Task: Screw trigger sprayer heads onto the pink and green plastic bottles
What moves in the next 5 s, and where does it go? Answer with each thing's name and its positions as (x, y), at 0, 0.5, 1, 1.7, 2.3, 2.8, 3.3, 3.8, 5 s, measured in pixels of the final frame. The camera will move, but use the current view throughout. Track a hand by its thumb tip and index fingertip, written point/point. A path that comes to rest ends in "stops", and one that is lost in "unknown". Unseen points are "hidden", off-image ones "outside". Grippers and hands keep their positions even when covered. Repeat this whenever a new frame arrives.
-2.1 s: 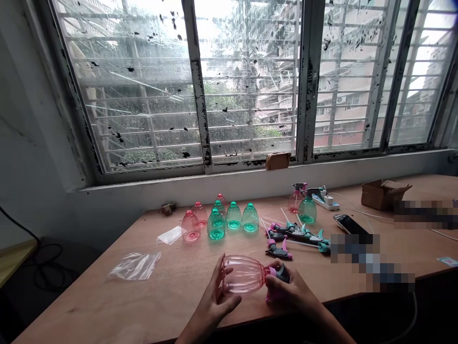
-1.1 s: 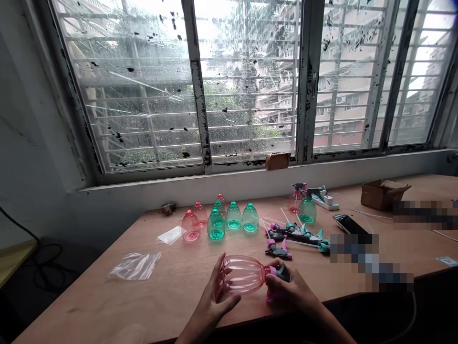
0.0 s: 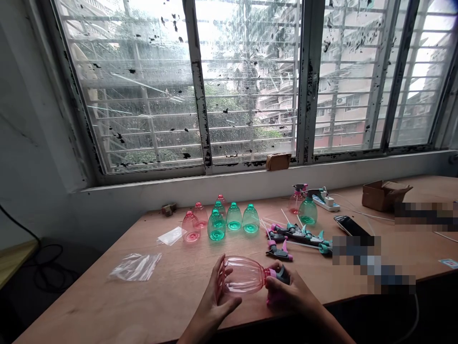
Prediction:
left hand: (238, 296)/(223, 255) (239, 298)/(225, 256) (237, 294)/(226, 257) (237, 291)/(223, 256) (233, 285)/(225, 258) (235, 288)/(225, 258) (233, 284)/(224, 258) (231, 283)/(223, 256) (236, 290)/(226, 257)

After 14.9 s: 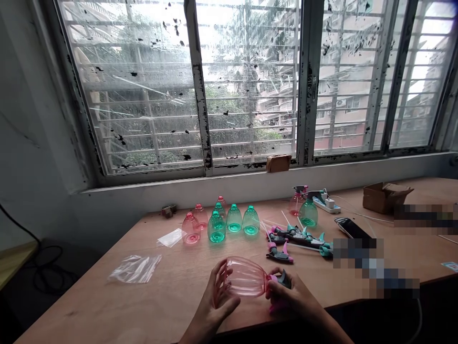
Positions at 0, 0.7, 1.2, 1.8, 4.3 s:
pink plastic bottle: (245, 277) (246, 280) (247, 279) (246, 290) hidden
pink and grey trigger sprayer head: (281, 281) (282, 282) (283, 280) (284, 292) hidden
left hand: (234, 296)/(226, 262) (231, 292)/(227, 262) (237, 303)/(227, 260) (232, 307)/(230, 264) (254, 314)/(249, 282)
right hand: (269, 282)/(270, 281) (270, 279)/(269, 280) (271, 278)/(272, 282) (270, 294)/(271, 290) unknown

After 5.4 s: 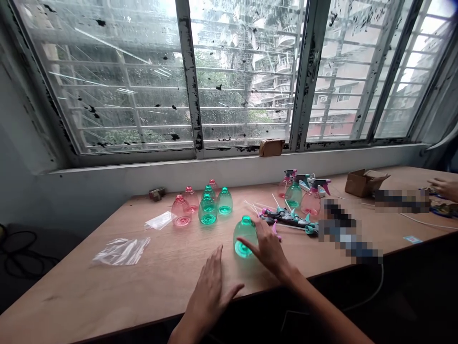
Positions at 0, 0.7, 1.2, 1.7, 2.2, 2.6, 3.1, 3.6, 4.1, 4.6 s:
green plastic bottle: (245, 238) (234, 260) (222, 251) (212, 252) (216, 255) (221, 255) (223, 259) (229, 258) (231, 253) (229, 260)
teal and grey trigger sprayer head: hidden (297, 219) (292, 226) (289, 244) (285, 246) (281, 250) (264, 253) (265, 252) (268, 252) (266, 257)
left hand: (237, 282)/(224, 244) (235, 279)/(223, 247) (218, 260)/(208, 247) (192, 250)/(206, 244) (193, 249)/(207, 244) (200, 248)/(207, 242) (208, 253)/(211, 247) (226, 273)/(212, 240) (223, 251)/(217, 235) (227, 269)/(216, 239)
right hand: (240, 234)/(245, 216) (289, 220)/(282, 207) (288, 228)/(285, 217) (293, 236)/(287, 237) (288, 237)/(278, 237) (282, 240)/(274, 244) (261, 240)/(259, 246) (254, 251)/(252, 247) (256, 254)/(255, 250) (254, 260)/(253, 256)

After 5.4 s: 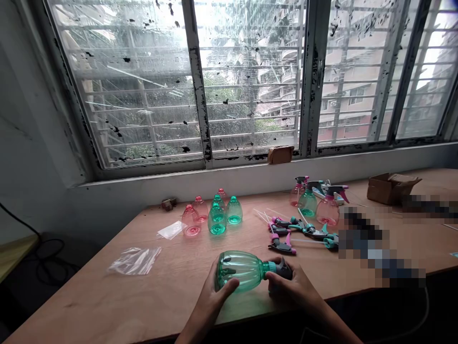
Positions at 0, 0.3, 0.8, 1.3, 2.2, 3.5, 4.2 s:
left hand: (237, 278)/(229, 252) (240, 286)/(223, 247) (240, 288)/(222, 248) (236, 281)/(223, 250) (235, 282)/(224, 251) (236, 285)/(222, 247) (233, 278)/(225, 250)

